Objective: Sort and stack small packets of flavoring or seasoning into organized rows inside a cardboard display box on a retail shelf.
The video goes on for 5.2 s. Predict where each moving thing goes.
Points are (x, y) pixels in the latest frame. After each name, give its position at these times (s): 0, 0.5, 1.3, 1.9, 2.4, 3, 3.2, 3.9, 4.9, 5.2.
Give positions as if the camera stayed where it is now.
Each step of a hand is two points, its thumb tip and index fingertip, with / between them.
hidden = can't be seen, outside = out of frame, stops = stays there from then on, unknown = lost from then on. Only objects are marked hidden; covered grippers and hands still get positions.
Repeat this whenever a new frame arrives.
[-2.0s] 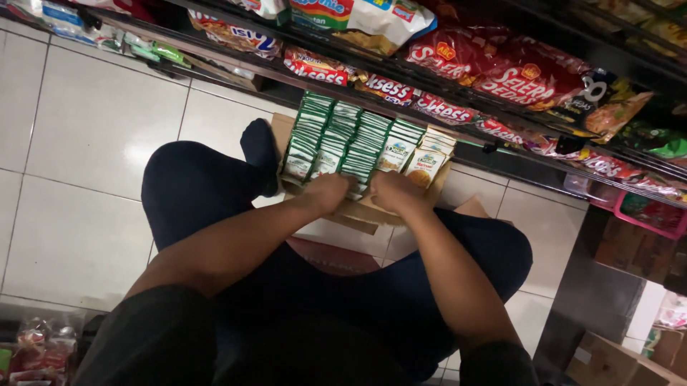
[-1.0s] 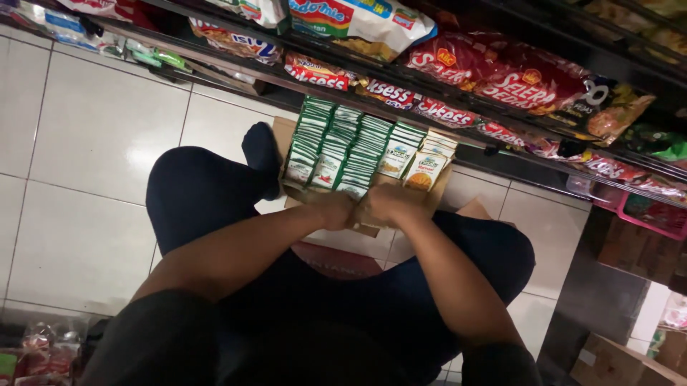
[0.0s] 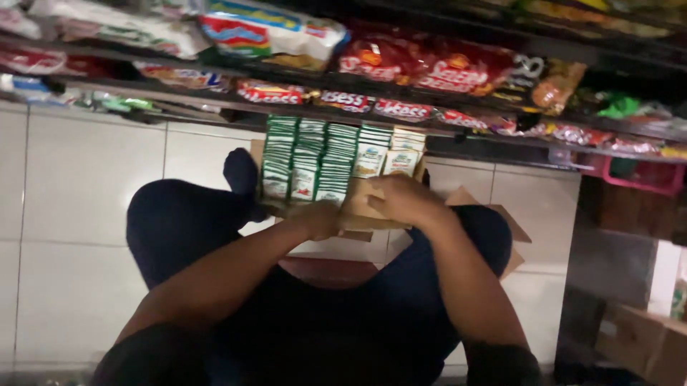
green-edged white seasoning packet: hidden hidden hidden hidden (519, 228) (365, 176) (318, 172) (321, 202) hidden hidden
green-edged packet with orange picture: hidden hidden hidden hidden (505, 239) (384, 201) (370, 208) (366, 219) (358, 221) (332, 220)
left hand: (341, 233)/(333, 222) (438, 245)/(449, 233) (529, 251)/(527, 242) (535, 252)/(533, 240) (538, 264)/(548, 252) (362, 190)/(358, 177) (314, 182)/(313, 175) (316, 200)/(315, 188) (302, 206)/(302, 205) (312, 203)/(311, 201)
right hand: (367, 201)/(370, 187) (530, 240)/(506, 214) (453, 251)/(452, 249) (449, 250)/(451, 247) (521, 245)/(521, 247) (401, 191)/(401, 175) (380, 198)/(375, 186) (371, 210)/(364, 202) (363, 216)/(358, 206) (346, 219)/(341, 214)

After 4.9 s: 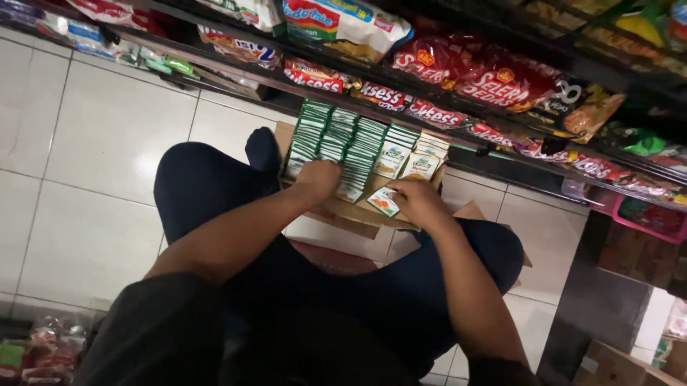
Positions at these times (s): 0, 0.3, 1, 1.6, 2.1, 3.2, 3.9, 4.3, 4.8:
green-edged packet with orange picture: (385, 200) (361, 195) (356, 192) hidden hidden hidden hidden hidden hidden
left hand: (330, 179)/(329, 179) (340, 179)/(338, 177) (340, 177)/(339, 178) (350, 230)/(347, 219) (362, 227)/(359, 213) (358, 224)/(360, 194) (352, 223)/(356, 196) (351, 224)/(352, 198) (348, 223)/(351, 200)
right hand: (391, 196)/(387, 186) (375, 196)/(370, 191) (363, 202)/(363, 200) (356, 195)/(345, 189) (360, 206)/(352, 188) (366, 190)/(370, 152) (349, 194)/(359, 156) (358, 194)/(360, 154) (363, 197)/(359, 155)

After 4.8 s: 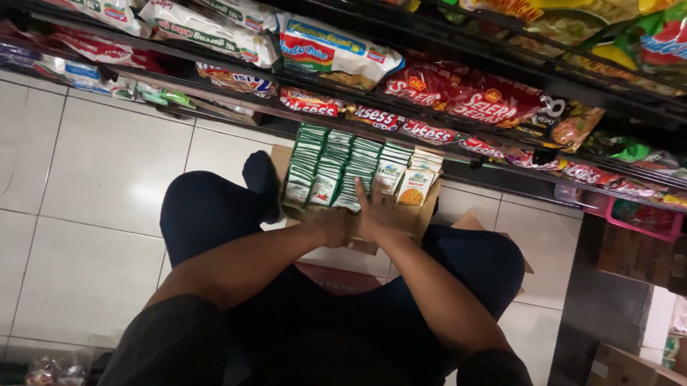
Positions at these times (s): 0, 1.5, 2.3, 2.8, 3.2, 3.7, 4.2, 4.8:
cream marinade packet with orange dish picture: hidden hidden hidden hidden (522, 274) (407, 271) (384, 206) (404, 217)
green-edged packet with orange picture: hidden hidden hidden hidden (518, 255) (372, 262) (347, 205) (365, 195)
green-edged packet with orange picture: hidden hidden hidden hidden hidden hidden (342, 224) (350, 203)
left hand: (350, 244)/(351, 221) (550, 286)/(560, 269) (535, 287)/(535, 274) (544, 293)/(543, 278) (545, 296)/(554, 289) (408, 253)/(416, 258) (347, 213)/(353, 201) (355, 206)/(359, 197)
right hand: (362, 218)/(357, 178) (458, 282)/(463, 263) (464, 271)/(476, 275) (455, 274)/(451, 272) (532, 289)/(535, 281) (421, 260)/(412, 233) (394, 209)/(398, 196) (422, 217)/(411, 206)

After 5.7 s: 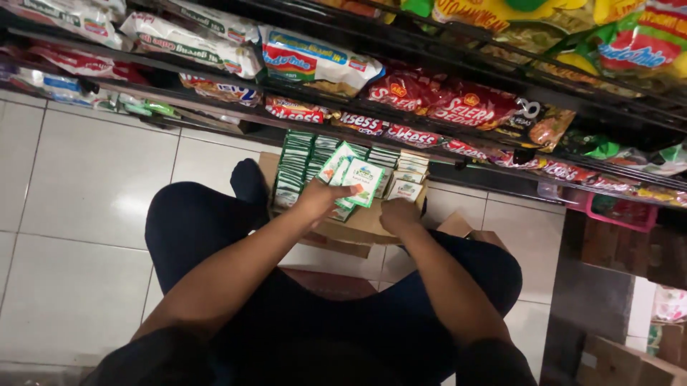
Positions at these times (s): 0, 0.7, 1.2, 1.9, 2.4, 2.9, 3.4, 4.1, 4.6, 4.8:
green-edged packet with orange picture: (362, 182) (364, 184) (382, 177) (338, 211) (343, 217) (343, 212) (343, 212) hidden hidden hidden
green-edged packet with orange picture: (347, 179) (345, 177) (345, 162) (340, 160) (350, 165) (354, 168) (356, 192) (342, 219) stops
green-edged packet with orange picture: (338, 162) (334, 163) (333, 143) (329, 139) (337, 144) (338, 147) (345, 155) (333, 157) (364, 205) (361, 208)
left hand: (357, 190)/(354, 178) (357, 191)/(356, 183) (343, 168)/(344, 164) (343, 163)/(340, 149) (348, 168)/(346, 156) (351, 172)/(348, 156) (343, 164)/(345, 161) (340, 164)/(340, 164) (358, 209)/(345, 205) (353, 210)/(347, 206)
right hand: (384, 219)/(386, 214) (387, 205)/(392, 203) (389, 183)/(393, 176) (351, 219)/(351, 205) (332, 229)/(332, 223) (334, 232)/(338, 229) (368, 197)/(372, 190) (354, 216)/(349, 210) (371, 206)/(369, 192) (369, 207)/(368, 199)

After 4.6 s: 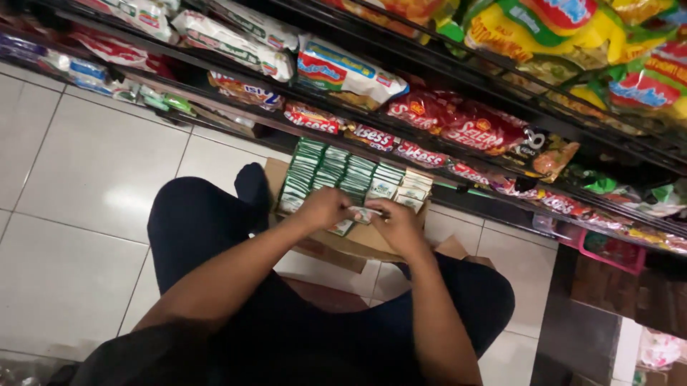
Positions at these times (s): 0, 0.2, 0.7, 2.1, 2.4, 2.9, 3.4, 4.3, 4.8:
green-edged packet with orange picture: (363, 213) (360, 216) (346, 216) (348, 229) (348, 229) (348, 229) (348, 229) hidden hidden
green-edged packet with tan picture: hidden hidden hidden hidden hidden hidden hidden (535, 239) (357, 211)
left hand: (357, 216)/(344, 212) (352, 217)/(346, 213) (331, 208)/(330, 208) (343, 248)/(343, 238) (346, 252)/(350, 241) (555, 304)/(561, 287) (521, 307)/(531, 291) (428, 268)/(440, 248) (344, 222)/(344, 212)
right hand: (370, 214)/(369, 200) (368, 215)/(367, 208) (359, 226)/(356, 226) (511, 257)/(509, 251) (513, 296)/(513, 278) (496, 305)/(477, 281) (449, 292)/(451, 292) (545, 254)/(548, 251) (365, 209)/(371, 196)

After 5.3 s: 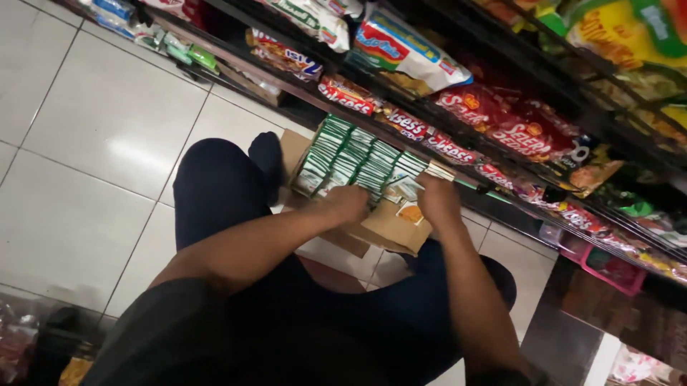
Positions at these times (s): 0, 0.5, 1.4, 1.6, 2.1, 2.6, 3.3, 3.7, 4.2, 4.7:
cream marinade packet with orange dish picture: (413, 210) (413, 210) (413, 210) (413, 210) (413, 210) (413, 210) (428, 198) (429, 199) (427, 197) (424, 204)
left hand: (362, 214)/(357, 206) (374, 232)/(367, 222) (376, 236)/(365, 225) (373, 234)/(364, 224) (376, 235)/(369, 224) (374, 235)/(375, 227) (377, 237)/(366, 226) (375, 235)/(365, 227) (378, 236)/(373, 228) (377, 236)/(372, 226)
right hand: (417, 190)/(417, 178) (406, 184)/(402, 175) (389, 197)/(389, 191) (387, 199)/(391, 191) (387, 210)/(387, 201) (394, 210)/(389, 200) (407, 216)/(410, 214) (409, 216)/(409, 215) (420, 201)/(417, 186) (431, 198)/(425, 179)

